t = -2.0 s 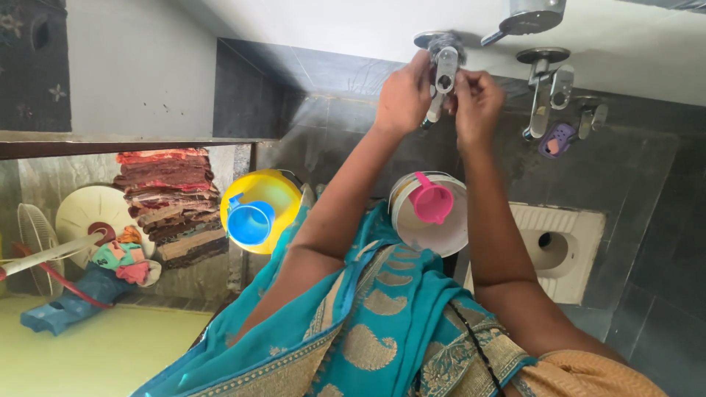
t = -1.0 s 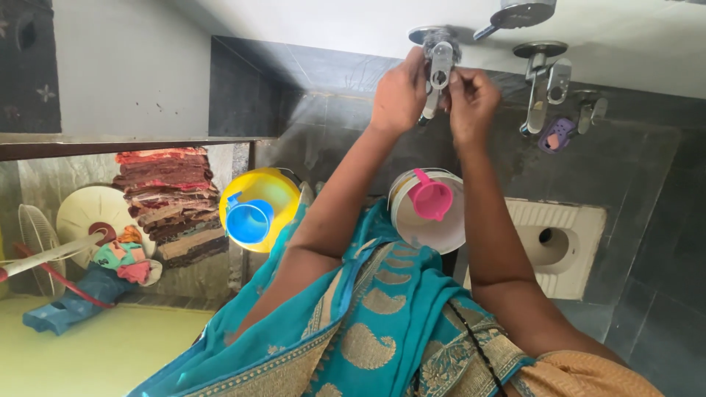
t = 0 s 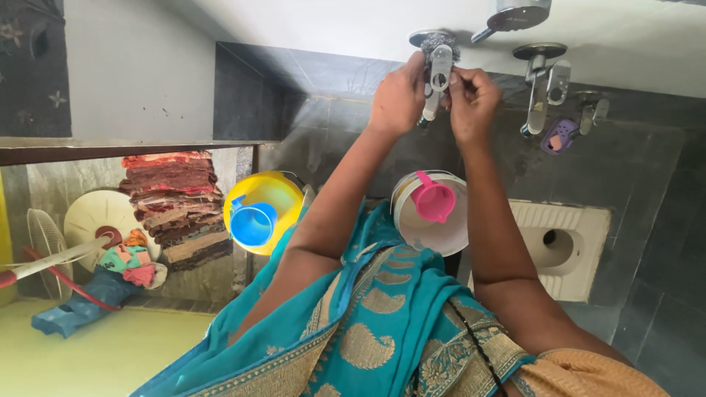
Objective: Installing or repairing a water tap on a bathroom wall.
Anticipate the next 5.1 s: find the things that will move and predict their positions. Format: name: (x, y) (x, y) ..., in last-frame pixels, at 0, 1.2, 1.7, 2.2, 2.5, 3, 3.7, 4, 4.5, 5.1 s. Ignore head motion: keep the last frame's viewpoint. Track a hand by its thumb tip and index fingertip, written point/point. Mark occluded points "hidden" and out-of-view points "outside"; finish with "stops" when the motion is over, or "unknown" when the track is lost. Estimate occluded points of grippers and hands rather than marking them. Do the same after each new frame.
steel wool scrubber: (438, 43) (418, 49) (435, 90) (426, 71) (422, 69) (449, 74) (419, 68) (424, 73) (422, 73) (483, 120)
left hand: (421, 73)/(420, 69) (401, 62)/(398, 47) (426, 97)/(424, 83) (426, 77)/(422, 59) (423, 73)/(422, 60) (420, 72)/(420, 58) (410, 69)/(409, 63) (418, 73)/(415, 64) (410, 74)/(407, 72) (458, 130)/(457, 122)
right hand: (453, 71)/(449, 71) (463, 57)/(465, 45) (434, 102)/(448, 76) (442, 74)/(448, 65) (447, 76)/(451, 61) (446, 78)/(449, 64) (446, 80)/(449, 62) (444, 77)/(446, 60) (444, 82)/(447, 65) (496, 130)/(502, 114)

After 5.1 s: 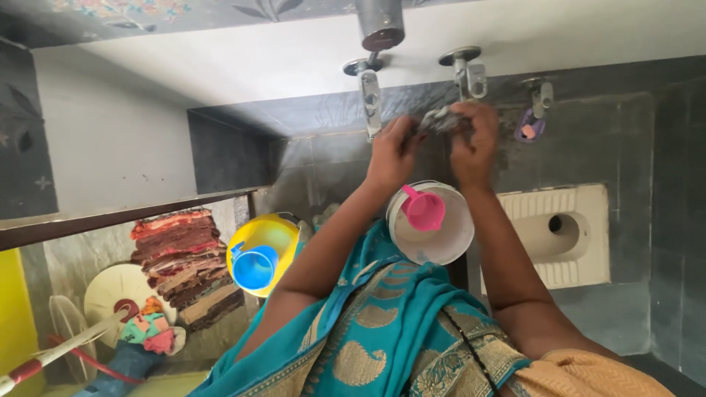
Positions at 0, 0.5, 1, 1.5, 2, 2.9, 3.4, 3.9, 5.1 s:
steel wool scrubber: (439, 120) (470, 64) (474, 68) (471, 73) (470, 104) (449, 92) (451, 100) (451, 93) (451, 129)
left hand: (418, 135)/(416, 128) (450, 77)/(451, 62) (451, 78)/(453, 66) (448, 87)/(451, 75) (448, 104)/(450, 97) (440, 95)/(438, 91) (437, 104)/(439, 97) (435, 102)/(439, 92) (435, 138)/(440, 132)
right hand: (455, 127)/(454, 111) (487, 75)/(487, 64) (488, 76)/(488, 65) (487, 80)/(485, 69) (487, 104)/(490, 93) (476, 96)/(477, 91) (474, 105)/(477, 97) (474, 99)/(476, 91) (472, 138)/(470, 128)

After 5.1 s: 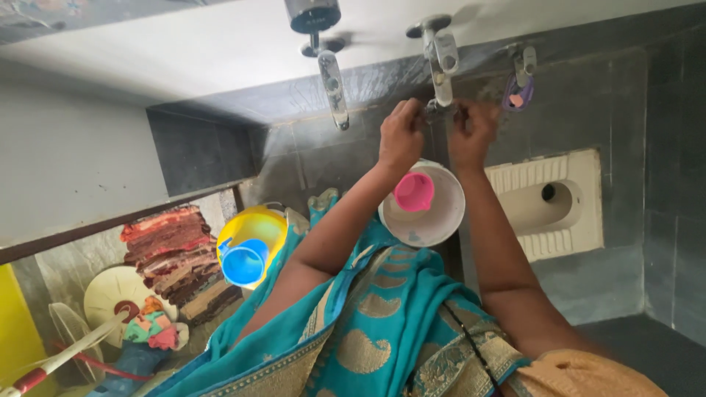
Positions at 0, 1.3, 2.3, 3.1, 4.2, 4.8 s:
steel wool scrubber: (436, 109) (439, 80) (439, 76) (501, 59) (435, 22) (426, 31)
left hand: (419, 121)/(423, 114) (427, 67)/(424, 67) (434, 78)/(430, 74) (416, 75)/(409, 57) (420, 38)/(421, 26) (407, 50)/(412, 32)
right hand: (460, 117)/(457, 106) (457, 66)/(460, 58) (463, 70)/(462, 68) (486, 58)/(492, 49) (452, 29)/(456, 17) (440, 37)/(446, 25)

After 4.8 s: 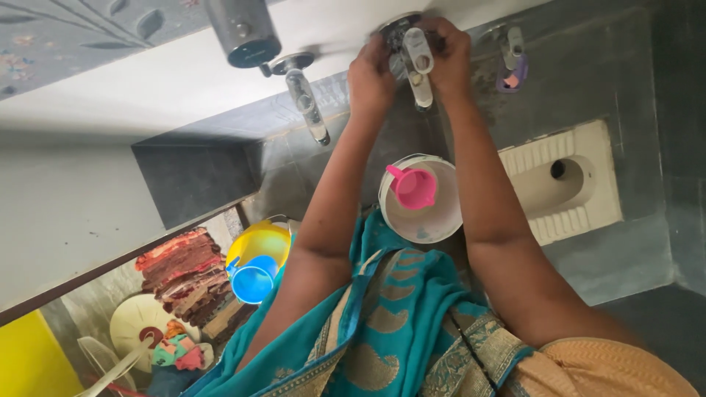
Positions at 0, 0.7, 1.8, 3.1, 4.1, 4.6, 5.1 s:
steel wool scrubber: (397, 36) (480, 101) (531, 44) (529, 39) (525, 71) (510, 51) (509, 61)
left hand: (381, 58)/(384, 40) (454, 112)/(452, 88) (514, 43)/(530, 25) (509, 45)/(513, 37) (501, 85)/(514, 72) (504, 50)/(504, 47) (501, 58)/(501, 55)
right hand: (413, 40)/(417, 28) (485, 103)/(490, 102) (546, 44)/(546, 37) (547, 42)/(543, 37) (539, 79)/(541, 65) (532, 47)/(534, 44) (531, 49)/(535, 44)

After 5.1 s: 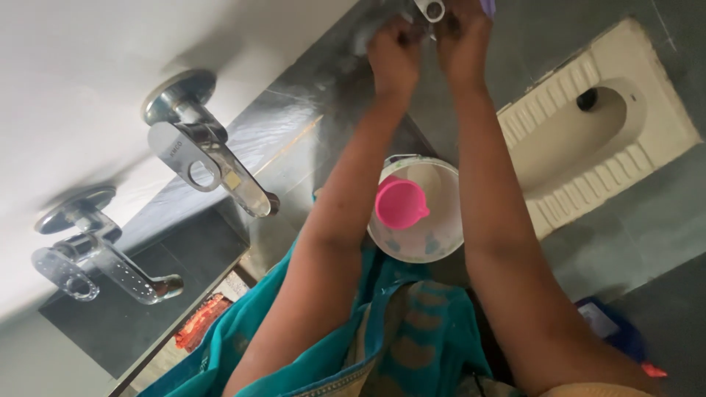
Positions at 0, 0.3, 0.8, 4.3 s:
left hand: (413, 30)/(412, 26) (411, 37)/(413, 33) (416, 39)/(417, 25) (421, 57)/(411, 13)
right hand: (439, 11)/(439, 6) (439, 18)/(442, 15) (447, 16)/(449, 16) unknown

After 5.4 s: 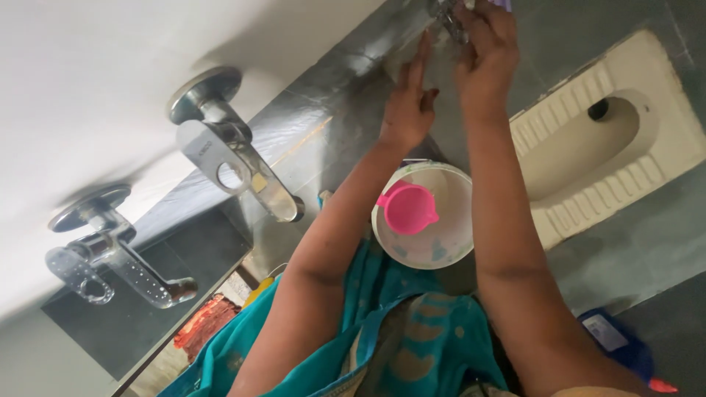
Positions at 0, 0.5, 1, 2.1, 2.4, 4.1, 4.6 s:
steel wool scrubber: (455, 22) (458, 6) (437, 73) (438, 77) (441, 78) (443, 71) (434, 80)
left hand: (430, 97)/(423, 33) (424, 117)/(421, 65) (426, 53)/(432, 48) (435, 64)/(433, 60) (439, 65)/(438, 63) (439, 71)/(440, 54) (432, 81)/(432, 66)
right hand: (474, 38)/(461, 5) (469, 11)/outside (451, 67)/(454, 43) unknown

